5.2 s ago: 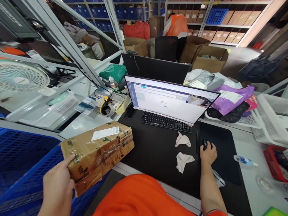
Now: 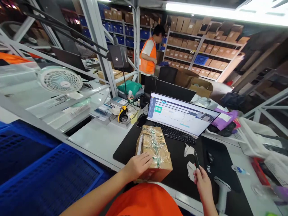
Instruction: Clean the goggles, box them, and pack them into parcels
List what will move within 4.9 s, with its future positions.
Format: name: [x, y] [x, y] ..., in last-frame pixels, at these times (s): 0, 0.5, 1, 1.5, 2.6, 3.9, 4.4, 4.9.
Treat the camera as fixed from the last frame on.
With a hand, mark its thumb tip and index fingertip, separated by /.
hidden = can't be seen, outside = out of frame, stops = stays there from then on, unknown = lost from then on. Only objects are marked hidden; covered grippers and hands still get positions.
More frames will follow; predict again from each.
taped cardboard box: [153, 152] [154, 146] [155, 145] [154, 145] [143, 153] [141, 153] [131, 162] [130, 163]
black utility knife: [197, 161] [165, 158] [172, 154] [162, 156] [153, 151] [154, 133] [147, 153] [135, 157]
left hand: [146, 161]/[153, 160] [150, 146]/[152, 142] [151, 147]/[154, 144] [150, 146]/[152, 144] [132, 158]/[132, 149] [124, 157]/[126, 153] [114, 166]/[116, 158] [117, 165]/[115, 161]
right hand: [196, 167]/[194, 166] [178, 169]/[172, 159] [185, 167]/[176, 156] [177, 167]/[169, 158] [163, 150]/[157, 148] [162, 131]/[156, 130] [158, 151]/[152, 150] [146, 157]/[140, 155]

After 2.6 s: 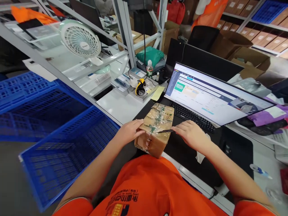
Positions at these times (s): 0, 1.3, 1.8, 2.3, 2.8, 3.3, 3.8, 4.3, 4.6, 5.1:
taped cardboard box: [155, 128] [153, 129] [143, 133] [142, 134] [142, 135] [144, 134] [145, 134] [144, 133] [146, 134] [145, 132]
black utility knife: [166, 131] [169, 112] [160, 130] [148, 131] [144, 130] [155, 126] [162, 124] [158, 125] [166, 121] [166, 113]
left hand: [144, 131]/[145, 123] [137, 129]/[140, 126] [129, 134]/[131, 127] [131, 133]/[130, 129] [131, 131]/[130, 131] [133, 135]/[131, 130] [132, 130]/[130, 130] [133, 127]/[130, 131] [133, 124]/[128, 132] [134, 128]/[132, 126]
right hand: [177, 132]/[171, 128] [179, 112]/[172, 110] [170, 130]/[165, 128] [158, 133]/[152, 130] [153, 130]/[150, 128] [163, 125]/[161, 125] [173, 125]/[166, 123] [163, 128]/[157, 125] [176, 123]/[170, 120] [157, 125]/[165, 116]

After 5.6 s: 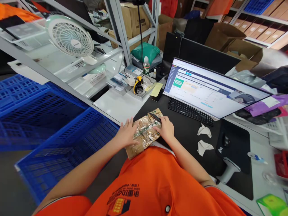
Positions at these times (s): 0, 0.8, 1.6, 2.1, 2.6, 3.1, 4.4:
taped cardboard box: [144, 133] [142, 130] [145, 131] [145, 130] [145, 127] [149, 129] [150, 129]
black utility knife: [155, 117] [162, 116] [159, 119] [172, 118] [174, 126] [173, 130] [175, 125]
left hand: [137, 141]/[138, 122] [134, 126]/[138, 120] [134, 131]/[139, 124] [135, 127]/[143, 119] [161, 135]/[160, 119] [155, 142]/[163, 131] [156, 145]/[163, 133]
right hand: [154, 126]/[159, 119] [158, 124]/[160, 121] [163, 115]/[166, 115] [176, 117]/[180, 117] [179, 127]/[177, 125] [177, 128]/[175, 126] [178, 124]/[175, 122]

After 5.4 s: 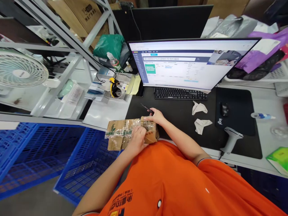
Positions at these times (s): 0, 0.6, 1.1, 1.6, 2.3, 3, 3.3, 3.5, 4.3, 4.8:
black utility knife: [148, 110] [143, 113] [145, 111] [145, 110] [130, 126] [142, 127] [145, 123] [135, 127] [129, 127] [129, 125]
left hand: [147, 143]/[147, 135] [147, 142]/[148, 137] [149, 141]/[148, 133] [118, 142]/[119, 139] [121, 139]/[123, 132] [127, 141]/[124, 132] [129, 139]/[123, 130] [128, 137]/[123, 128] [129, 140]/[124, 129] [129, 141]/[123, 129]
right hand: [145, 118]/[148, 112] [143, 115]/[147, 112] [145, 113]/[149, 111] [146, 112]/[149, 110] [136, 124]/[138, 124] [148, 126]/[151, 128] [149, 122]/[153, 121] [139, 126]/[140, 122] [132, 125]/[133, 123] [132, 124]/[136, 121]

